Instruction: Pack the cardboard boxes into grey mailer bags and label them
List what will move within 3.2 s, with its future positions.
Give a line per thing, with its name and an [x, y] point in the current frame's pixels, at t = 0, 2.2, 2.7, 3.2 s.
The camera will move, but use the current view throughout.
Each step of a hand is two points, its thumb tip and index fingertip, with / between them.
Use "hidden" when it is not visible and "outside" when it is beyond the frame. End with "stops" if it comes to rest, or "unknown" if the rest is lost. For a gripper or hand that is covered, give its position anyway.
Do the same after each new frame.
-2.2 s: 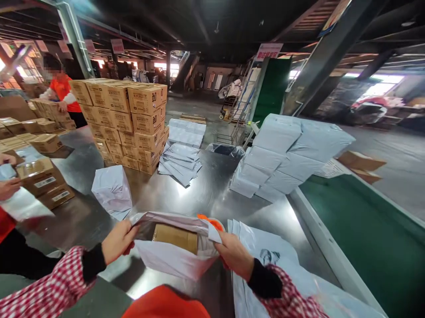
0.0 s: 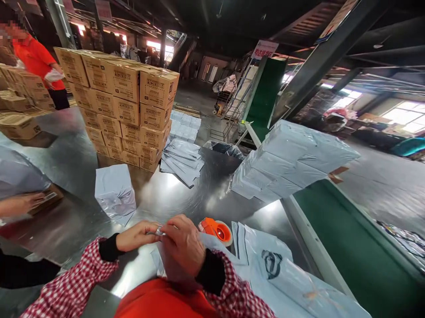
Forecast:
grey mailer bag: [171, 256] [191, 243] [183, 251] [183, 253]
right hand: [163, 234]/[161, 232] [192, 226]/[186, 218] [191, 259]/[180, 250] [189, 259]/[181, 255]

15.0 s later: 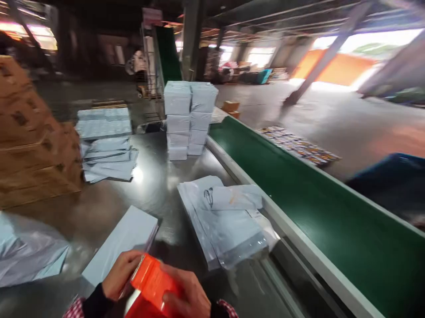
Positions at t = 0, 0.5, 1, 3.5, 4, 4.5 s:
grey mailer bag: [124, 244] [124, 244] [130, 246] hidden [149, 168] [149, 168]
orange tape dispenser: [153, 287] [143, 261] [144, 261] hidden [175, 244] [153, 241]
filled grey mailer parcel: [27, 252] [27, 252] [27, 252] [27, 252] [34, 248] [95, 252]
left hand: [146, 255]/[149, 268] [111, 221]/[105, 231] [123, 219]/[121, 230] unknown

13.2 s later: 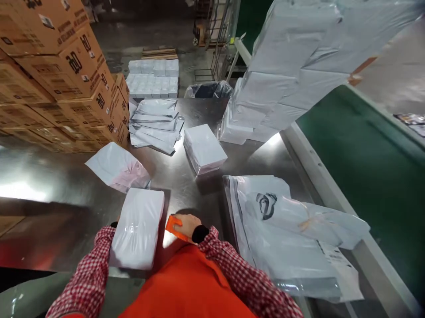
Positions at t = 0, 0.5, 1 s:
orange tape dispenser: [178, 227] [208, 216] [208, 216]
filled grey mailer parcel: hidden [166, 217] [179, 168]
right hand: [174, 224]/[172, 218] [179, 239]/[182, 217] [191, 172]/[192, 167]

